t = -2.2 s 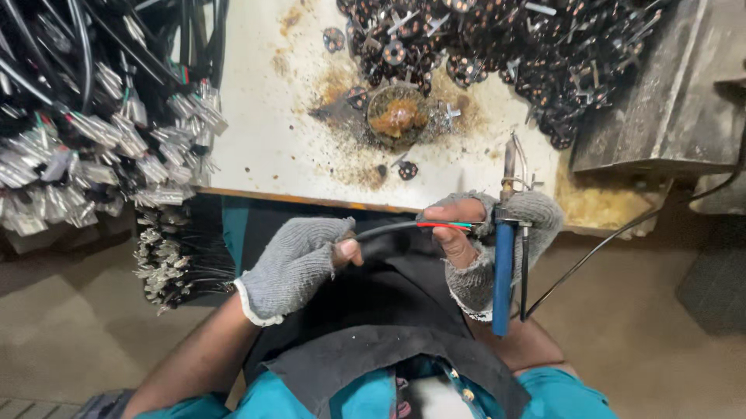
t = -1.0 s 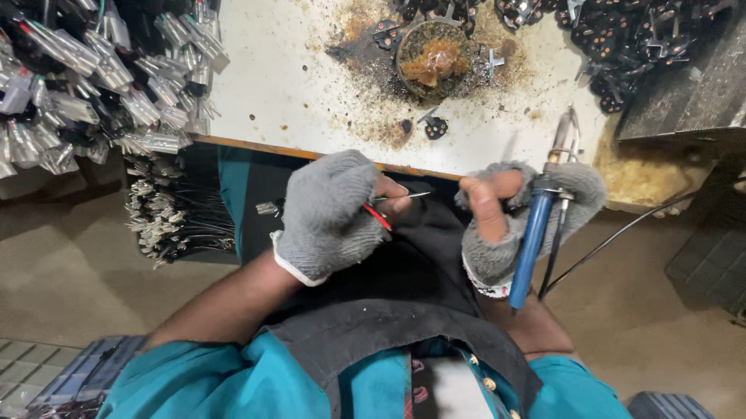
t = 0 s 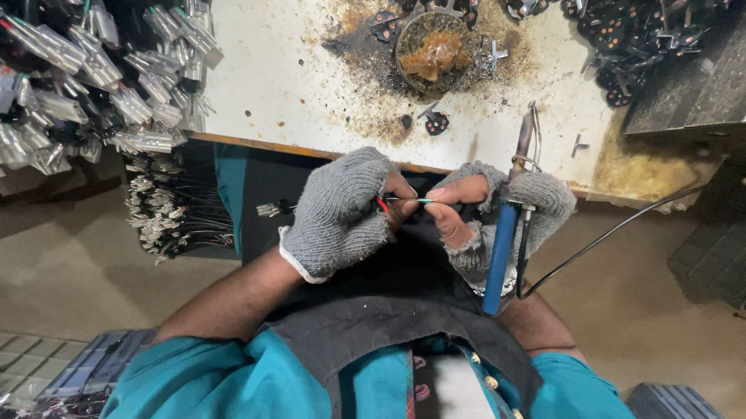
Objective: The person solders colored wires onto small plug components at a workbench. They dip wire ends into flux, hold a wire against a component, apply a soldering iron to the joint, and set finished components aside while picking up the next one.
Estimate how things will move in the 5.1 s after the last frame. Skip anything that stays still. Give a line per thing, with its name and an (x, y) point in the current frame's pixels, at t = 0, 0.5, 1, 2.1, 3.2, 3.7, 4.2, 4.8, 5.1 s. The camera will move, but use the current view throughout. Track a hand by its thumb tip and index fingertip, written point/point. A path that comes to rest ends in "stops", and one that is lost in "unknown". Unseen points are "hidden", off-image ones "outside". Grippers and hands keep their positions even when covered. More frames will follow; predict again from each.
blue-handled soldering iron: (509, 209) (520, 188) (487, 133) (507, 183) (486, 197) (466, 202) (482, 200) stops
black cable with colored wires: (382, 203) (370, 198) (368, 53) (398, 148) (410, 133) stops
round black plug component: (436, 122) (436, 122) (436, 115) (425, 133) stops
left hand: (413, 209)/(403, 199) (403, 175)/(388, 172) (395, 59)/(376, 52) (421, 144)/(407, 139) (421, 132)/(409, 121) (418, 132)/(405, 117) (412, 141)/(407, 120) (414, 138)/(404, 124) (414, 138)/(407, 115)
right hand: (432, 205)/(441, 200) (449, 172)/(458, 167) (431, 115)/(451, 88) (474, 193)/(489, 142) (455, 177)/(458, 161) (439, 194)/(439, 172) (454, 183)/(459, 167) (455, 186)/(460, 170) (452, 183)/(455, 166)

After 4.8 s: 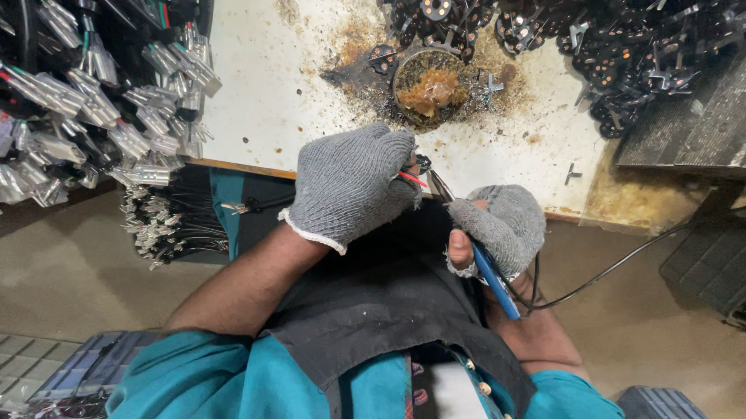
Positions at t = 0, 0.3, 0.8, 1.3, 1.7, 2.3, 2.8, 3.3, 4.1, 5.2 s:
blue-handled soldering iron: (477, 247) (473, 245) (456, 244) (459, 246) (482, 245) (474, 228) (483, 239) (508, 223) (453, 252) (489, 219)
black cable with colored wires: (404, 176) (405, 174) (405, 174) (403, 175) (402, 178) (403, 181) (401, 179) (401, 182) (350, 221) (390, 207)
round black plug component: (422, 163) (422, 163) (422, 163) (422, 163) (422, 163) (422, 163) (422, 163) (420, 166) (384, 181) (407, 150)
left hand: (410, 178)/(400, 164) (410, 178)/(403, 158) (412, 182)/(410, 148) (408, 183)/(404, 153) (407, 187)/(403, 158) (410, 178)/(403, 160) (408, 176)/(404, 158) (405, 187)/(401, 168) (352, 233)/(351, 221) (402, 223)/(401, 208)
right hand: (449, 228)/(454, 212) (447, 224)/(449, 207) (430, 229)/(431, 221) (439, 229)/(440, 214) (453, 225)/(462, 210) (435, 211)/(450, 189) (449, 214)/(459, 197) (477, 220)/(500, 178) (427, 211)/(428, 196) (424, 203)/(433, 209)

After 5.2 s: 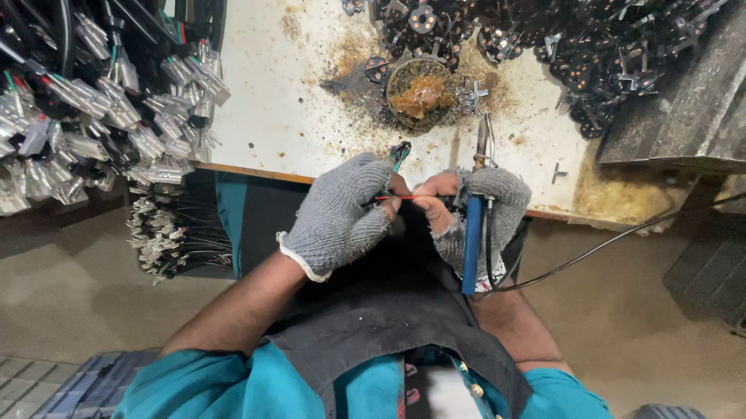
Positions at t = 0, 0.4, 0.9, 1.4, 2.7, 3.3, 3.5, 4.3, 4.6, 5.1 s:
blue-handled soldering iron: (476, 205) (490, 212) (478, 183) (485, 199) (501, 178) (488, 186) (481, 195) (473, 220) (478, 221) (466, 181)
black cable with colored wires: (385, 197) (388, 196) (392, 180) (395, 190) (358, 100) (352, 106) (350, 109) (360, 214) (382, 213) (387, 169)
round black plug component: (401, 150) (385, 146) (396, 132) (399, 140) (359, 46) (352, 53) (351, 54) (400, 191) (421, 193) (407, 164)
left hand: (396, 210)/(394, 197) (404, 207)/(389, 200) (407, 191)/(394, 183) (408, 201)/(398, 191) (381, 104)/(365, 98) (378, 107)/(361, 104) (380, 107)/(362, 108) (375, 243)/(365, 232) (400, 232)/(392, 230) (393, 185)/(394, 168)
right hand: (415, 192)/(424, 198) (430, 198)/(435, 194) (409, 194)/(426, 166) (425, 189)/(454, 181) (441, 172)/(501, 153) (427, 178)/(480, 161) (422, 184)/(434, 178) (410, 204)/(430, 175) (411, 205)/(432, 182) (424, 167)/(426, 146)

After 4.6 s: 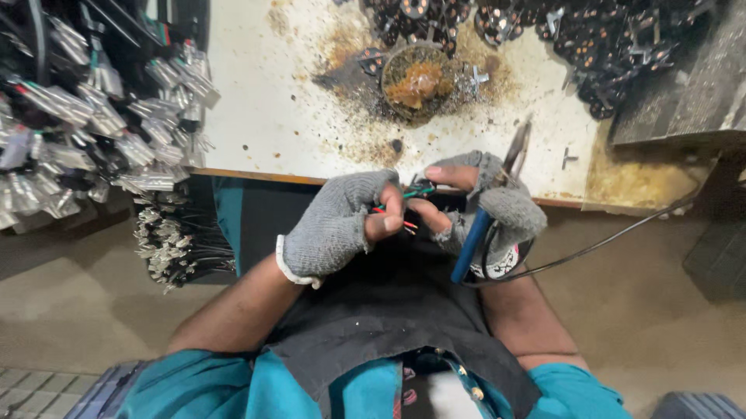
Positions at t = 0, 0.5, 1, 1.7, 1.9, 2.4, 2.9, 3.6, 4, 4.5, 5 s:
blue-handled soldering iron: (485, 213) (470, 171) (464, 174) (466, 174) (465, 178) (466, 220) (452, 220) (461, 228) (465, 224) (450, 227) (462, 230)
black cable with colored wires: (382, 209) (385, 163) (397, 151) (400, 151) (404, 150) (404, 145) (400, 139) (402, 144) (402, 144) (400, 145) (404, 152)
round black plug component: (423, 186) (407, 153) (412, 144) (415, 143) (415, 143) (412, 142) (407, 136) (408, 140) (409, 142) (408, 142) (410, 148)
left hand: (402, 229)/(393, 228) (392, 179)/(393, 161) (393, 177)/(389, 162) (405, 161)/(398, 148) (411, 155)/(401, 144) (402, 162)/(397, 143) (399, 157)/(394, 135) (399, 159)/(392, 144) (399, 164)/(391, 145) (401, 161)/(392, 142) (404, 159)/(397, 144)
right hand: (413, 200)/(434, 174) (424, 159)/(425, 136) (420, 159)/(431, 140) (419, 159)/(428, 134) (421, 163)/(429, 135) (434, 203)/(438, 191) (427, 208)/(435, 205) (435, 206)/(442, 207) (435, 212)/(436, 195) (430, 223)/(427, 211) (435, 211)/(443, 213)

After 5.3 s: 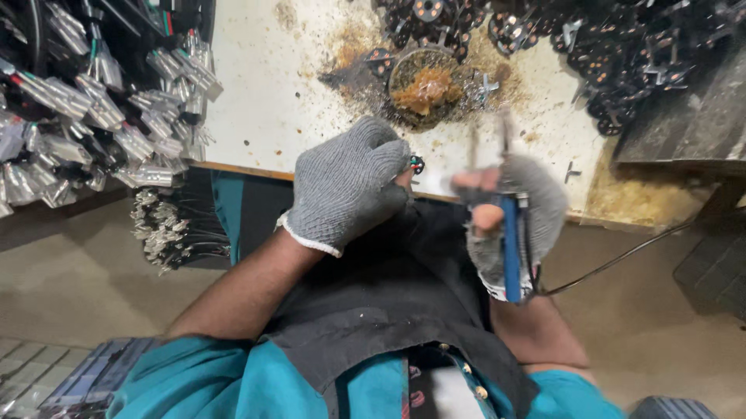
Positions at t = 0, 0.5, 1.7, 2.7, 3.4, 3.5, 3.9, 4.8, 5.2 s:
blue-handled soldering iron: (509, 209) (543, 72) (467, 190) (476, 198) (536, 219) (540, 234) (545, 216) (546, 223) (483, 204)
black cable with colored wires: (408, 166) (404, 165) (407, 161) (406, 172) outside hidden hidden hidden hidden
round black plug component: hidden hidden (445, 149) hidden (455, 161) (455, 161) (455, 161) (455, 161) (448, 156)
left hand: (405, 168)/(398, 162) (400, 170)/(394, 163) (405, 163)/(398, 157) (407, 184)/(399, 172) (374, 18)/(307, 51) (652, 116)/(609, 101) (597, 345)/(643, 317) (561, 20)/(595, 0) (427, 201)/(432, 198)
right hand: (466, 195)/(494, 174) (512, 38)/(556, 4) (438, 155)/(454, 148) (441, 178)/(440, 156) (446, 207)/(488, 166) (464, 196)/(493, 170) (483, 179)/(491, 165) (503, 180)/(505, 166) (462, 177)/(465, 162)

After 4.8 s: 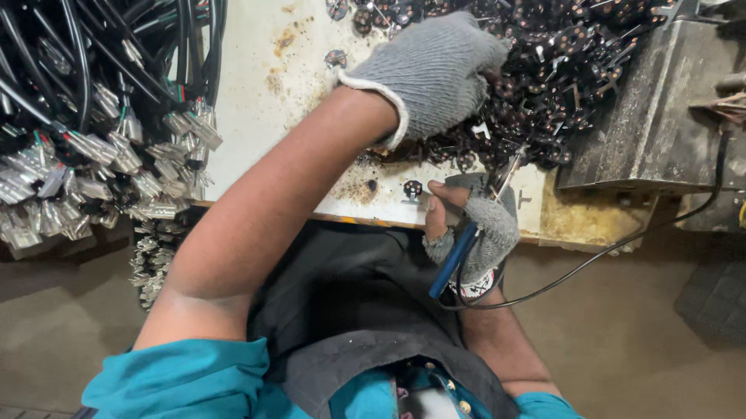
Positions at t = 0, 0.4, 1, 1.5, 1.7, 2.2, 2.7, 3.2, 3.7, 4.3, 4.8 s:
blue-handled soldering iron: (472, 229) (421, 216) (411, 219) (406, 219) (408, 221) (480, 256) (459, 257) (462, 261) (465, 261) (455, 248) (452, 239)
round black plug component: (413, 189) (401, 184) (383, 194) stops
black cable with colored wires: hidden hidden (103, 66) (40, 63) outside (370, 258) (375, 247) (367, 243) (366, 246) (363, 248) (354, 237)
left hand: (467, 82)/(489, 68) (371, 211)/(371, 207) (107, 86)/(84, 89) (68, 81)/(34, 62) (89, 138)/(61, 119) (323, 287)/(331, 264) (367, 255)/(366, 245) (367, 254)/(366, 234) (376, 250)/(376, 249) (373, 261)/(368, 246) (371, 233)/(360, 229)
right hand: (438, 198)/(435, 186) (406, 197)/(402, 183) (369, 205)/(392, 201) (364, 202)/(387, 199) (366, 204)/(389, 197) (417, 246)/(418, 237) (401, 246)/(406, 237) (400, 252)/(408, 247) (414, 253)/(409, 240) (394, 248)/(400, 241) (392, 231)/(399, 231)

